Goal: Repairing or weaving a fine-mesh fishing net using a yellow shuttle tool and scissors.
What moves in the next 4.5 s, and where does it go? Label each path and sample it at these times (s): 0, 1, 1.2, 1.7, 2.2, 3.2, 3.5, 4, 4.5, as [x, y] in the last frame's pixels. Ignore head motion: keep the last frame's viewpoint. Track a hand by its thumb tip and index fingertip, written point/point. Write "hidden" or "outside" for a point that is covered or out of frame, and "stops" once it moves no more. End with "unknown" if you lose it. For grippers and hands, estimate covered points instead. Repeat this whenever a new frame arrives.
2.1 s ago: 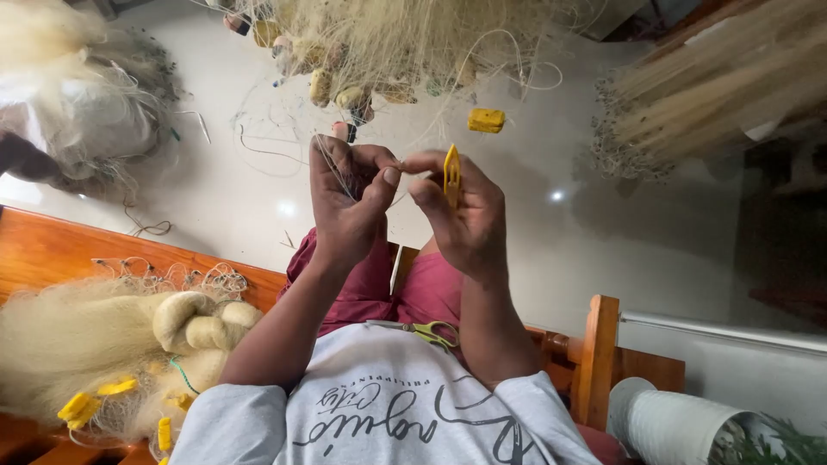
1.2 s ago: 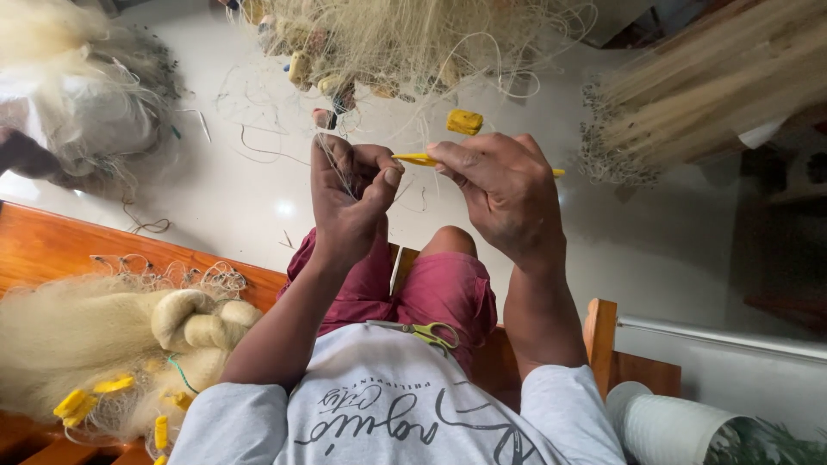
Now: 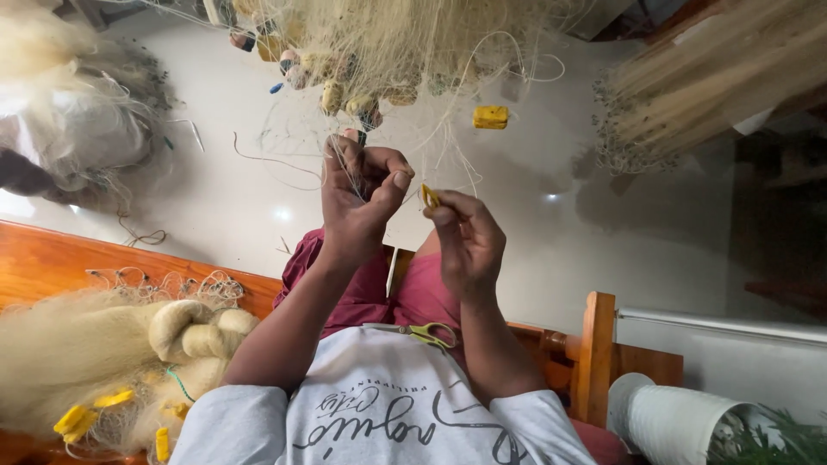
yellow netting shuttle: [430, 198] [485, 233] [451, 225] [444, 203] [448, 223] [432, 170] [471, 225] [501, 359] [460, 313]
fine-mesh fishing net with floats: [388, 62] [393, 75] [389, 78] [383, 75] [377, 63] [386, 67] [382, 70] [394, 75] [391, 72]
left hand: [408, 171]/[361, 163] [420, 187]/[383, 184] [416, 192]/[374, 184] [419, 194]/[375, 191] [407, 180]/[368, 183] [401, 169]/[367, 170] [423, 177]/[388, 181] [415, 180]/[380, 183] [418, 180]/[382, 186]
right hand: [440, 211]/[436, 194] [493, 236]/[488, 220] [439, 222]/[419, 224] [422, 199]/[422, 226] [468, 234]/[438, 241] [436, 182]/[433, 147] [489, 228]/[467, 223] [480, 364]/[486, 349] [456, 324]/[435, 323]

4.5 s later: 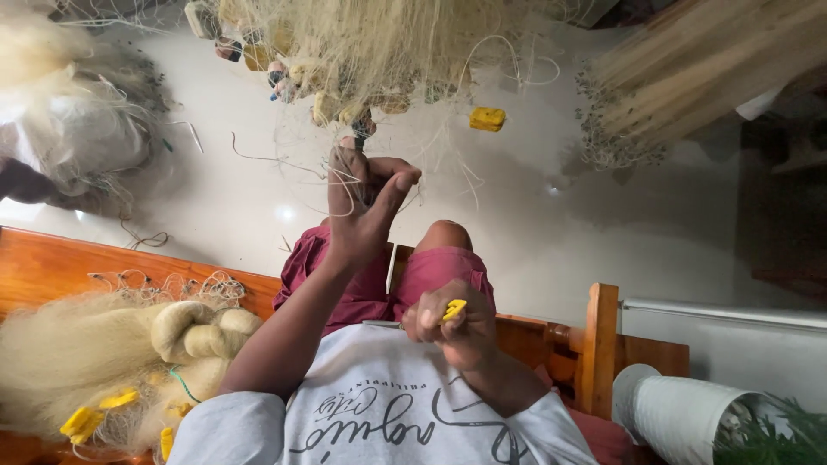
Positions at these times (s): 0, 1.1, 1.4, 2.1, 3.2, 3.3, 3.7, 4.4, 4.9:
yellow netting shuttle: [454, 310] [405, 155] [591, 254] [467, 219] [476, 197] [474, 198] [519, 218] [461, 136] [403, 194]
fine-mesh fishing net with floats: [375, 65] [371, 57] [366, 58] [375, 68] [376, 51] [376, 51] [367, 58] [358, 69] [355, 59]
left hand: [407, 175]/[371, 182] [394, 155]/[361, 160] [408, 155]/[378, 162] [387, 159]/[374, 159] [352, 166]/[363, 164] [343, 164]/[352, 164] [328, 175]/[338, 178] [342, 201]/[353, 195] [348, 190]/[358, 191]
right hand: [449, 321]/[428, 321] [395, 169]/[405, 128] [583, 272]/[556, 246] [479, 225]/[452, 225] [445, 187]/[439, 179] [445, 186]/[438, 179] [524, 228]/[521, 201] [420, 167]/[405, 172] [380, 214]/[361, 209]

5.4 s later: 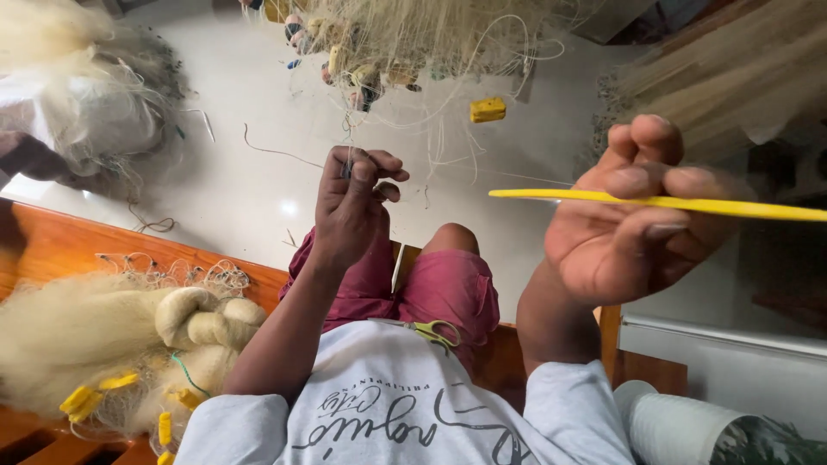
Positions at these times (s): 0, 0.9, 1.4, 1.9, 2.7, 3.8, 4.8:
yellow netting shuttle: [659, 203] [440, 224] [454, 166] [464, 163] [571, 196] [477, 125] [448, 217]
fine-mesh fishing net with floats: [394, 49] [358, 4] [370, 31] outside outside [400, 62] [385, 51]
left hand: [363, 165]/[368, 171] [353, 149]/[340, 182] [355, 153]/[342, 175] [396, 151]/[388, 173] [391, 160]/[402, 171] [353, 169]/[372, 172] [389, 176]/[351, 195]
right hand: [665, 218]/[677, 190] [417, 236]/[403, 224] [423, 176]/[419, 157] [444, 167]/[441, 156] [585, 200]/[580, 183] [441, 129]/[416, 122] [391, 216]/[375, 198]

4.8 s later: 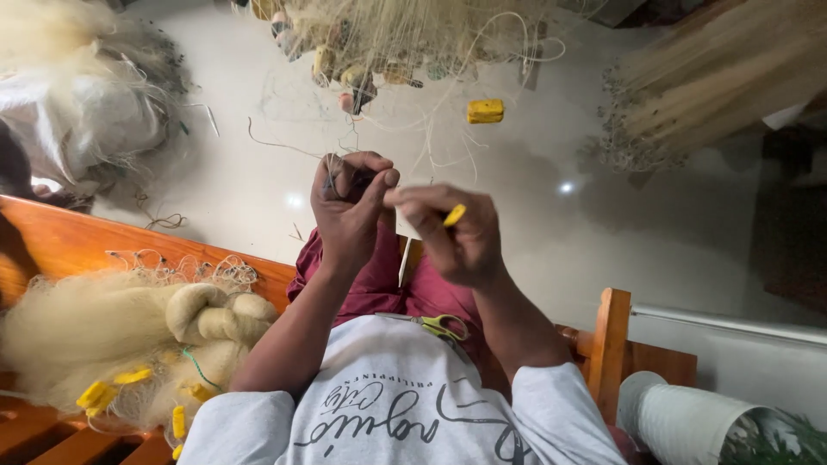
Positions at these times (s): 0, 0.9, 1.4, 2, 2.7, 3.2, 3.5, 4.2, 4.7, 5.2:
yellow netting shuttle: [454, 216] [425, 166] [472, 233] [466, 222] [504, 216] [521, 200] [525, 202] [522, 207] [516, 217] [540, 199]
fine-mesh fishing net with floats: [388, 45] [397, 38] [396, 11] [407, 25] [412, 40] [404, 17] [396, 7] [417, 18] [427, 41] [402, 30]
left hand: [394, 173]/[355, 193] [377, 160]/[363, 188] [411, 158]/[389, 180] [428, 162]/[384, 185] [448, 187]/[411, 165] [396, 143]/[420, 128] [389, 129]/[410, 114] [410, 135]/[407, 133] [416, 149]/[403, 134] [402, 154]/[391, 156]
right hand: [395, 216]/[379, 197] [430, 165]/[427, 150] [487, 273]/[474, 268] [432, 222]/[429, 231] [491, 194]/[483, 206] [523, 160]/[517, 151] [531, 163]/[525, 154] [527, 171]/[523, 163] [519, 182]/[512, 174] [559, 190]/[520, 169]

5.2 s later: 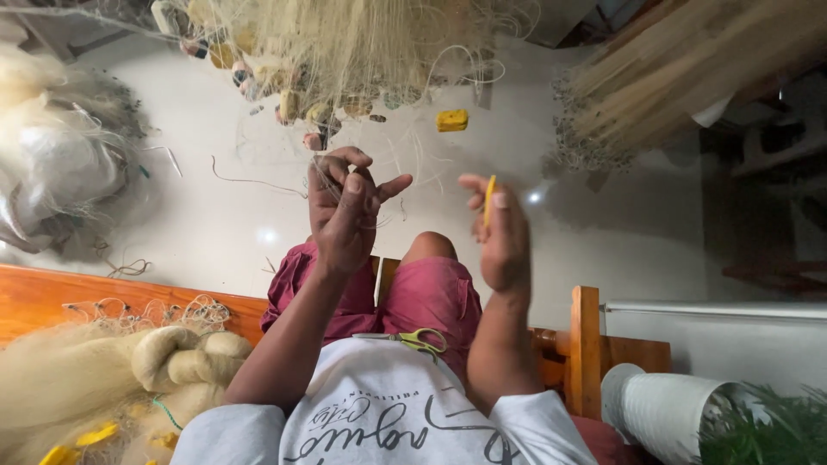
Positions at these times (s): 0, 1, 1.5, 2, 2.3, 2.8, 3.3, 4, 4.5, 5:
yellow netting shuttle: [488, 207] [374, 157] [387, 293] [453, 184] [407, 189] [470, 189] [381, 300] [468, 186] [440, 185] [442, 188]
fine-mesh fishing net with floats: [342, 65] [331, 47] [354, 66] [364, 71] [358, 56] [337, 56] [343, 64] [366, 70] [359, 63] [357, 62]
left hand: [354, 176]/[345, 179] [375, 183]/[350, 169] [363, 193]/[360, 172] [370, 182]/[364, 166] [370, 180]/[367, 160] [375, 178]/[348, 172] [377, 179]/[351, 184] [377, 201]/[365, 179] [365, 175]/[361, 179] [381, 180]/[367, 184]
right hand: [503, 196]/[469, 181] [348, 163]/[338, 178] [375, 328]/[353, 321] [435, 180]/[428, 173] [406, 197]/[410, 163] [472, 194]/[477, 165] [384, 307]/[371, 288] [431, 180]/[434, 173] [426, 178]/[423, 151] [442, 188]/[442, 151]

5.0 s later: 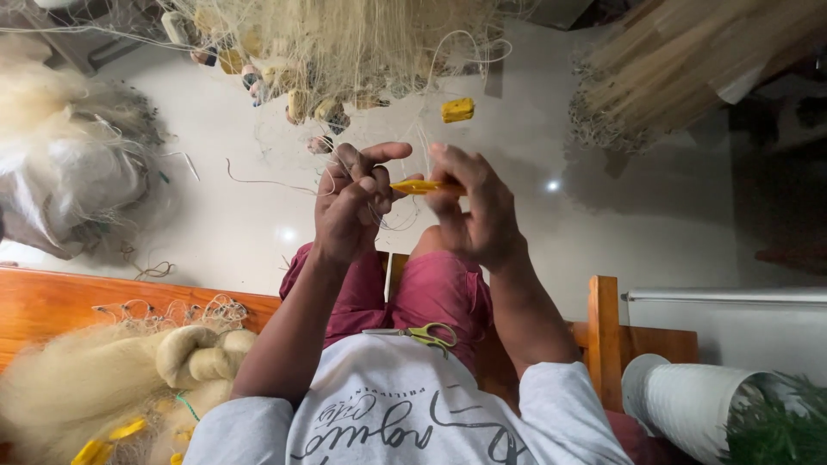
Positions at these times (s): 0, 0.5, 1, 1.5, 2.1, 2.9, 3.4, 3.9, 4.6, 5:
yellow netting shuttle: [433, 187] [528, 231] [391, 269] [364, 260] [373, 312] [366, 327] [362, 334] [366, 333] [383, 336] [414, 326]
fine-mesh fishing net with floats: [342, 62] [351, 72] [359, 79] [356, 78] [342, 79] [337, 97] [334, 102] [327, 92] [324, 68] [323, 50]
left hand: [374, 180]/[360, 185] [392, 183]/[378, 182] [391, 192]/[377, 189] [392, 187]/[382, 182] [376, 178]/[364, 175] [358, 199]/[343, 166] [354, 209]/[339, 187] [342, 198]/[329, 195] [357, 194]/[334, 188] [345, 169]/[335, 173]
right hand: [434, 186]/[430, 149] [500, 241]/[506, 234] [377, 266]/[365, 225] [351, 259]/[342, 212] [369, 304]/[345, 285] [370, 320]/[345, 307] [370, 327]/[345, 314] [369, 327]/[341, 313] [373, 328]/[343, 323] [401, 287]/[376, 260]

